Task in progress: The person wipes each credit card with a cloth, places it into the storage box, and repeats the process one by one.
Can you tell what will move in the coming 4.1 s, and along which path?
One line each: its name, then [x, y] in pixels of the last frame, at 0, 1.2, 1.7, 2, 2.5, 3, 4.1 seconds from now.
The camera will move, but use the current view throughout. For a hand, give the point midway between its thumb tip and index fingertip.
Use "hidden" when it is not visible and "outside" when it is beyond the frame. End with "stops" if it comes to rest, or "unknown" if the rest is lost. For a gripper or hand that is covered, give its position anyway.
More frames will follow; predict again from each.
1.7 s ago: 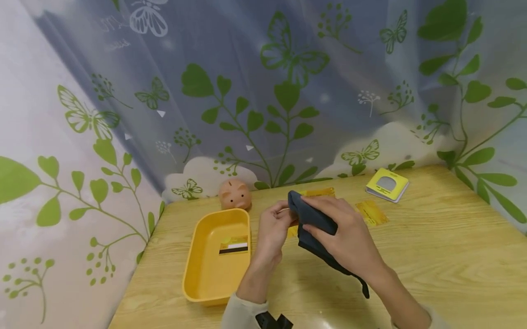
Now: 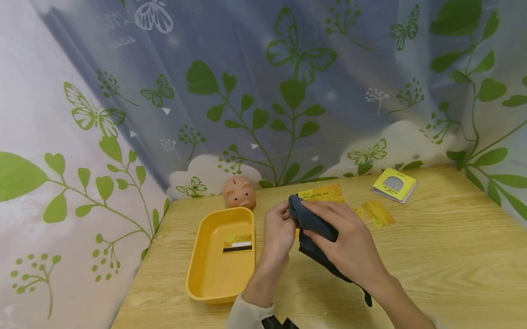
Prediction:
dark blue cloth: [315, 230] [359, 209] [319, 228] [327, 224] [362, 208] [354, 208] [352, 209]
yellow credit card: [321, 196] [304, 194] [320, 193] [322, 192] [312, 195] [316, 201] [318, 200]
left hand: [300, 204] [289, 198] [303, 204] [302, 203] [295, 198] [301, 203] [297, 193]
right hand: [303, 215] [343, 190] [308, 213] [315, 208] [349, 188] [342, 191] [340, 190]

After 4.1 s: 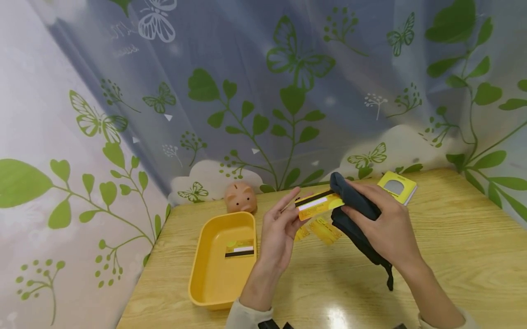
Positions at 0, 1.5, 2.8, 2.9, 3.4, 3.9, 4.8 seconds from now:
dark blue cloth: [352, 212] [314, 231] [351, 211] [354, 209] [317, 229] [321, 227] [326, 222]
yellow credit card: [319, 204] [324, 199] [315, 206] [315, 205] [325, 198] [324, 197] [300, 206]
right hand: [340, 194] [304, 219] [343, 196] [345, 195] [310, 215] [313, 212] [316, 210]

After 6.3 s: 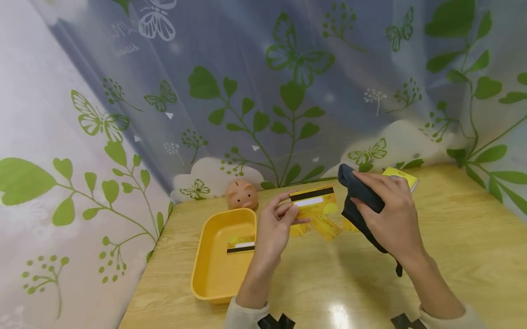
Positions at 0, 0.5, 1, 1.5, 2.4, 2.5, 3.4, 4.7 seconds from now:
dark blue cloth: [360, 203] [369, 200] [371, 199] stops
yellow credit card: [314, 202] [257, 210] [229, 219] [229, 232] [240, 244] [241, 244] stops
left hand: [294, 198] [244, 209] [218, 216] [218, 226] [230, 236] [230, 237] [229, 235] [264, 207]
right hand: [349, 187] [356, 183] [359, 182] [360, 181] stops

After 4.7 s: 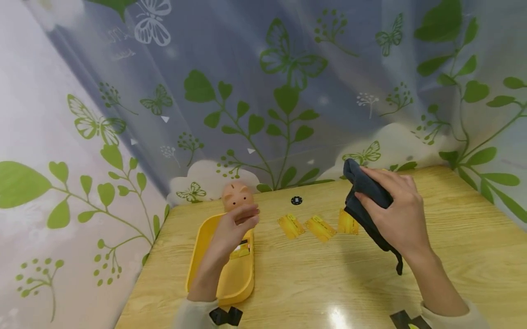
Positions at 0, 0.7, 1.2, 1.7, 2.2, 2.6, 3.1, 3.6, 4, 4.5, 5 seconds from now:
dark blue cloth: [365, 198] [363, 200] [365, 199] [365, 198] [364, 199] [363, 199] [363, 200] [360, 202] [344, 210] [311, 230] [313, 227]
yellow credit card: [291, 226] [291, 226] [291, 226] [293, 224] [293, 225] [291, 229] [298, 237] [306, 227] [308, 216] [317, 199] [315, 196]
left hand: [258, 209] [299, 206] [294, 214] [290, 220] [289, 220] [288, 223] [288, 224] [293, 214] [294, 206] [298, 207] [298, 204]
right hand: [354, 181] [353, 183] [352, 182] [354, 182] [353, 182] [353, 182] [352, 183] [348, 184] [331, 194] [300, 214] [303, 212]

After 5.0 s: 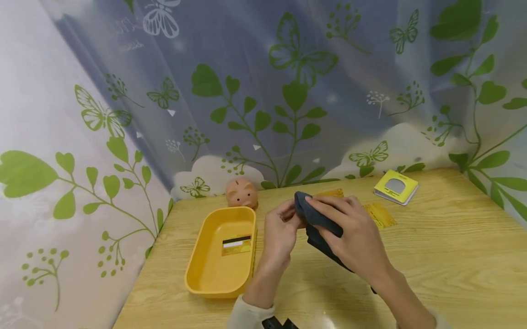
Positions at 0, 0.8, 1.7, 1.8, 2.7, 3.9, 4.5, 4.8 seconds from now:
dark blue cloth: [319, 227] [356, 208] [317, 228] [318, 228] [351, 209] [341, 217] [355, 208] [355, 208]
yellow credit card: [324, 196] [304, 197] [326, 196] [325, 195] [304, 198] [309, 204] [315, 206] [317, 207]
left hand: [304, 202] [286, 196] [304, 203] [304, 202] [286, 197] [297, 200] stops
right hand: [309, 211] [342, 192] [307, 213] [308, 212] [337, 193] [329, 198] [343, 190] [341, 190]

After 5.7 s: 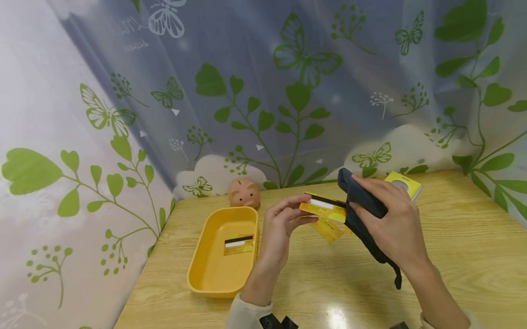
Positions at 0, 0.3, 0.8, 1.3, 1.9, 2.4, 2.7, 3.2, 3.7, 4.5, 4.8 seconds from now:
dark blue cloth: [361, 208] [361, 208] [357, 210] [323, 226] [329, 223] [344, 217] [358, 210] [323, 227] [337, 219] [346, 214] [339, 222]
yellow credit card: [323, 208] [324, 208] [316, 197] [329, 195] [325, 195] [313, 202] [314, 201] [327, 198] [312, 203] [313, 199] [307, 200]
right hand: [348, 190] [348, 190] [343, 193] [312, 212] [320, 207] [333, 199] [345, 192] [313, 211] [327, 202] [334, 197] [326, 203]

